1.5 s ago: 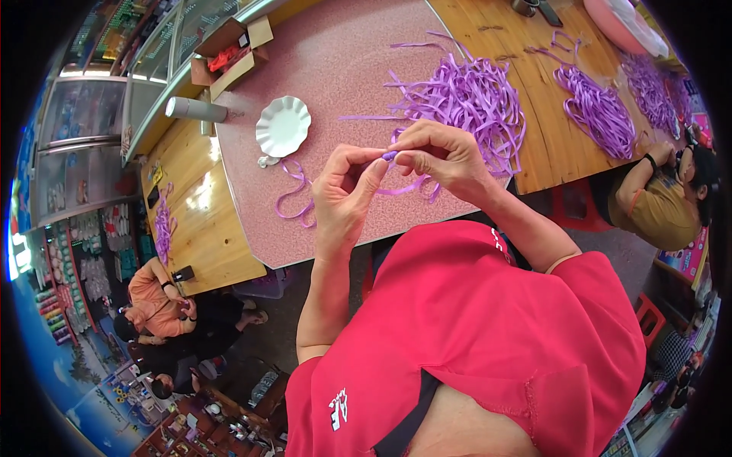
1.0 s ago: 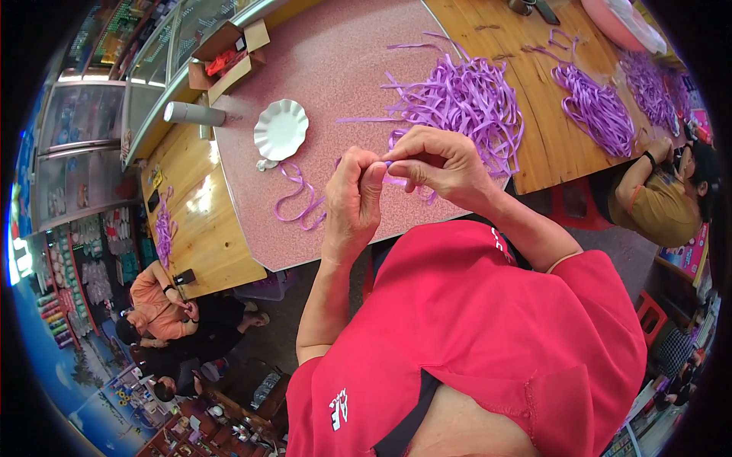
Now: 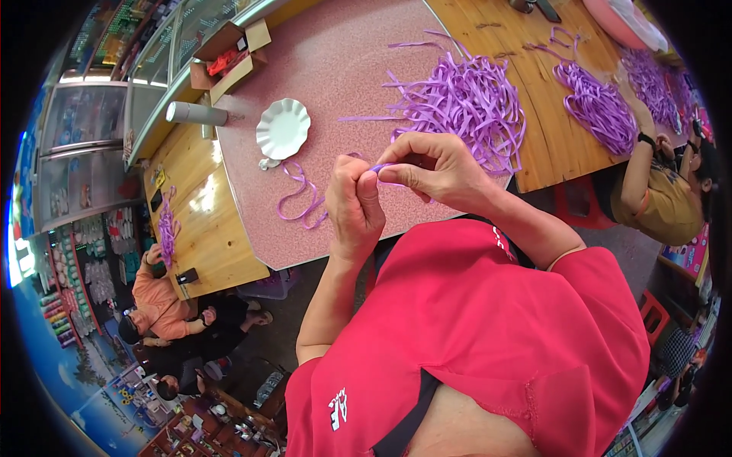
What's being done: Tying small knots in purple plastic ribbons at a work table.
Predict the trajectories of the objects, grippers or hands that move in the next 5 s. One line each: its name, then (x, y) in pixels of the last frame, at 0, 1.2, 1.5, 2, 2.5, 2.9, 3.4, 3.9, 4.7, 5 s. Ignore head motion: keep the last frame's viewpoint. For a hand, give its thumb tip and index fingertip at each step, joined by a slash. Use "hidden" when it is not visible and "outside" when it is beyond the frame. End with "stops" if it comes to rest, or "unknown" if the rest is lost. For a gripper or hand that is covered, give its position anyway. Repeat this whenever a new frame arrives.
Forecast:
purple plastic ribbon: (380, 169) (388, 204) (382, 171) (407, 142) (403, 146) hidden hidden hidden hidden hidden
purple plastic ribbon: (375, 119) (375, 119) (375, 119) (375, 119) (383, 123) (353, 125) (325, 128) (333, 127) (330, 141) (340, 137)
left hand: (373, 169)/(368, 171) (386, 209)/(390, 201) (368, 182)/(371, 184) (353, 165)/(349, 159) (373, 130)/(371, 120) (367, 144)/(364, 139) (297, 146)/(285, 139) (326, 135)/(324, 120) (349, 148)/(346, 149) (349, 140)/(348, 140)
right hand: (386, 175)/(378, 169) (400, 202)/(392, 196) (398, 162)/(382, 146) (427, 140)/(423, 138) (423, 161)/(420, 159) (369, 143)/(358, 126) (354, 135)/(358, 134) (368, 133)/(371, 134) (358, 147)/(356, 142) (366, 143)/(366, 140)

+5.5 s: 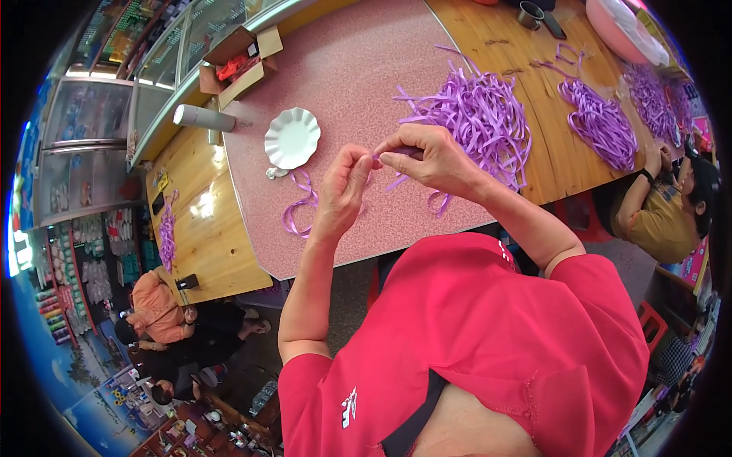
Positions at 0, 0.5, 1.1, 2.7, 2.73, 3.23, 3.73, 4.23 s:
purple plastic ribbon: (376, 158) (355, 190) (387, 167) (396, 165) (396, 165) (400, 160) (394, 162) (400, 151)
left hand: (369, 158)/(374, 164) (360, 191)/(350, 186) (363, 174)/(361, 166) (385, 163)/(383, 160) (386, 163)/(384, 160) (386, 157)/(389, 155) (382, 159)/(386, 160) (384, 153)/(382, 154)
right hand: (388, 159)/(384, 152) (379, 177)/(367, 161) (396, 158)/(393, 157) (400, 165)/(398, 157) (400, 163)/(398, 155) (403, 152)/(399, 160) (395, 156)/(394, 162) (399, 143)/(408, 159)

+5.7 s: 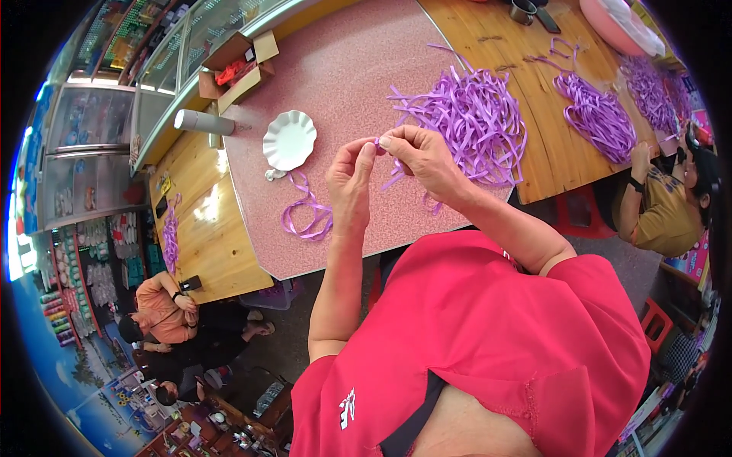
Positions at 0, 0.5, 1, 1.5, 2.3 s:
left hand: (366, 146)/(366, 139) (379, 154)/(369, 152) (379, 154)/(370, 153) (373, 152)/(367, 144) (345, 150)/(350, 143)

